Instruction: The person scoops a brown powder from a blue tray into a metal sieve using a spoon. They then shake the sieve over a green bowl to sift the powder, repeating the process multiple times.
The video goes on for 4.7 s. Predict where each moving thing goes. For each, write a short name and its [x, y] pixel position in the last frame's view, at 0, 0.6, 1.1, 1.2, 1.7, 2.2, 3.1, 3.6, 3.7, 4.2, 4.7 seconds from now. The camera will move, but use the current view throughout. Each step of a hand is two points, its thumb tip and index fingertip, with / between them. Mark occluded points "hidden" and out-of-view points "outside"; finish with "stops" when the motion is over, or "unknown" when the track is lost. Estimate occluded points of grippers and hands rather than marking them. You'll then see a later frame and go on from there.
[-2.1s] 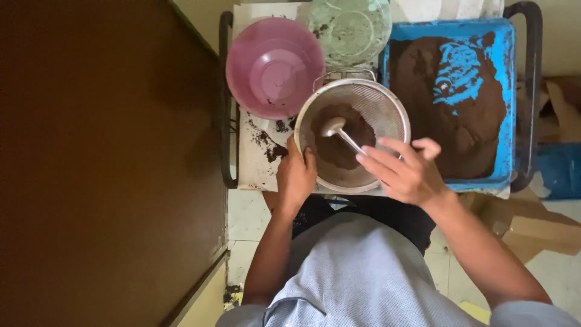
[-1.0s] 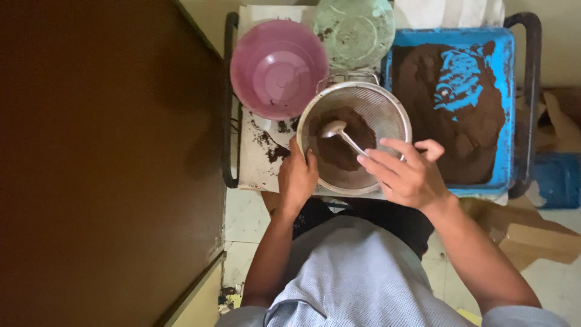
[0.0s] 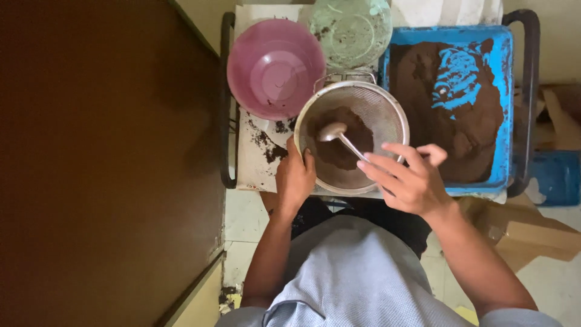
metal spoon: [346, 141] [377, 169] [346, 142] [335, 133] [393, 173] [345, 137] [356, 149] [358, 151] [373, 162] [351, 146] [370, 155]
right hand: [377, 165]/[361, 167] [405, 205]/[392, 202] [364, 164]/[357, 162] [360, 157]/[351, 156] [423, 202]/[411, 202] [368, 159]/[359, 158] [383, 171]/[367, 169] [385, 175]/[371, 171] [404, 190]/[392, 187] [372, 172]/[362, 170] [396, 181]/[384, 180]

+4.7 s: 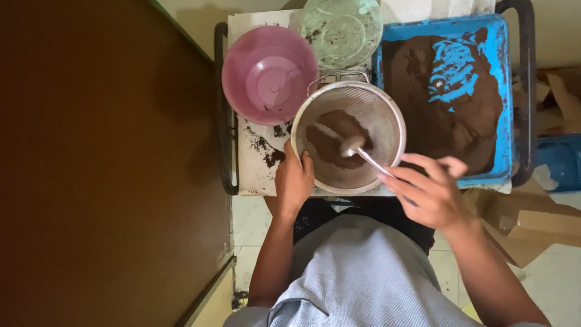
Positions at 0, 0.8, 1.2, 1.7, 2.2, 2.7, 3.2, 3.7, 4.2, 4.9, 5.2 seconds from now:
metal spoon: [365, 155] [364, 124] [360, 156] [362, 114] [364, 176] [337, 129] [397, 166] [359, 116] [344, 166] [352, 145] [355, 143]
left hand: [302, 154]/[293, 141] [301, 161]/[291, 150] [301, 160]/[294, 155] stops
right hand: [393, 179]/[380, 179] [390, 146]/[373, 145] [378, 194]/[368, 189] [385, 145]/[372, 143] [390, 213]/[380, 204] [363, 148]/[353, 150] [451, 192]/[420, 190] [384, 139]/[369, 142] [365, 201]/[357, 195] [377, 182]/[369, 180] [378, 173]/[370, 171]

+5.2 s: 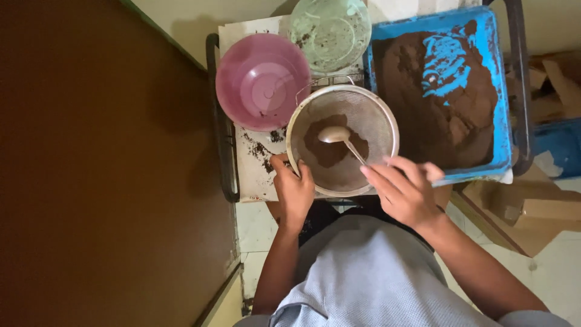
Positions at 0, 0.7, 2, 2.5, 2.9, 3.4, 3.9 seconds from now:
metal spoon: [350, 145] [346, 134] [374, 132] [365, 144] [350, 155] [374, 133] [363, 149]
left hand: [298, 164]/[292, 160] [296, 162]/[292, 158] [290, 156]/[286, 143] stops
right hand: [374, 174]/[366, 172] [374, 165]/[364, 159] [406, 167]/[397, 156] [396, 181]/[386, 176] [375, 181]/[367, 180] [406, 175]/[397, 166] [390, 172]/[380, 172]

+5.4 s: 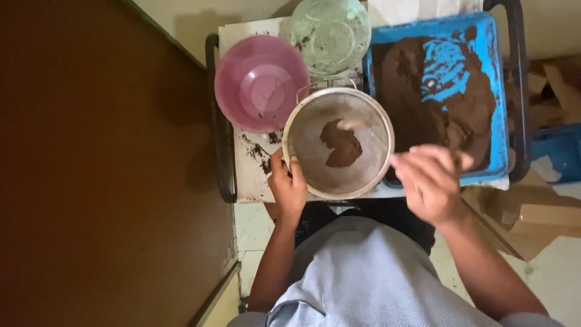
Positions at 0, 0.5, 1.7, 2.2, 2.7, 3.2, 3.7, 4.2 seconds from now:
metal spoon: [369, 134] [348, 145] [368, 138] [369, 152] [366, 154] [354, 139] [360, 128] [359, 135]
right hand: [399, 168]/[391, 161] [376, 164]/[367, 159] [398, 162]/[390, 154] [401, 169]/[391, 162] [397, 170]/[388, 168] [383, 170]/[375, 168] [387, 167]/[381, 162] [387, 170]/[379, 164]

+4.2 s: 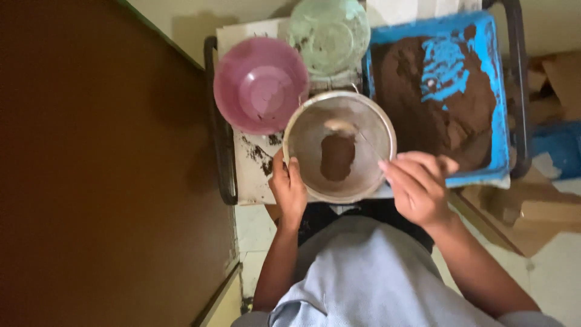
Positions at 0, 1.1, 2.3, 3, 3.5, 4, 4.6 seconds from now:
metal spoon: [360, 136] [361, 151] [351, 151] [353, 132] [366, 130] [364, 151] [358, 164]
right hand: [388, 171]/[381, 165] [401, 178]/[389, 168] [380, 162]/[372, 159] [381, 156]/[371, 147] [394, 158]/[387, 149] [396, 166]/[388, 164] [397, 171]/[388, 171]

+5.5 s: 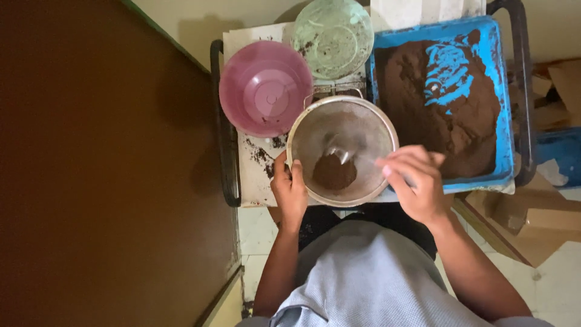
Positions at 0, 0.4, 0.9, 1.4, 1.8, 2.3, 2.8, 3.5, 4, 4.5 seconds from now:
metal spoon: [354, 156] [354, 147] [357, 138] [368, 139] [364, 148] [366, 145] [363, 160] [355, 150] [357, 147] [345, 157]
right hand: [386, 166]/[378, 165] [392, 162]/[384, 155] [390, 161]/[382, 152] [398, 178]/[389, 171] [388, 171]/[381, 172] [388, 169]/[384, 169] [393, 178]/[385, 177] [385, 168]/[376, 168] [386, 169]/[377, 168] [376, 185]/[367, 184]

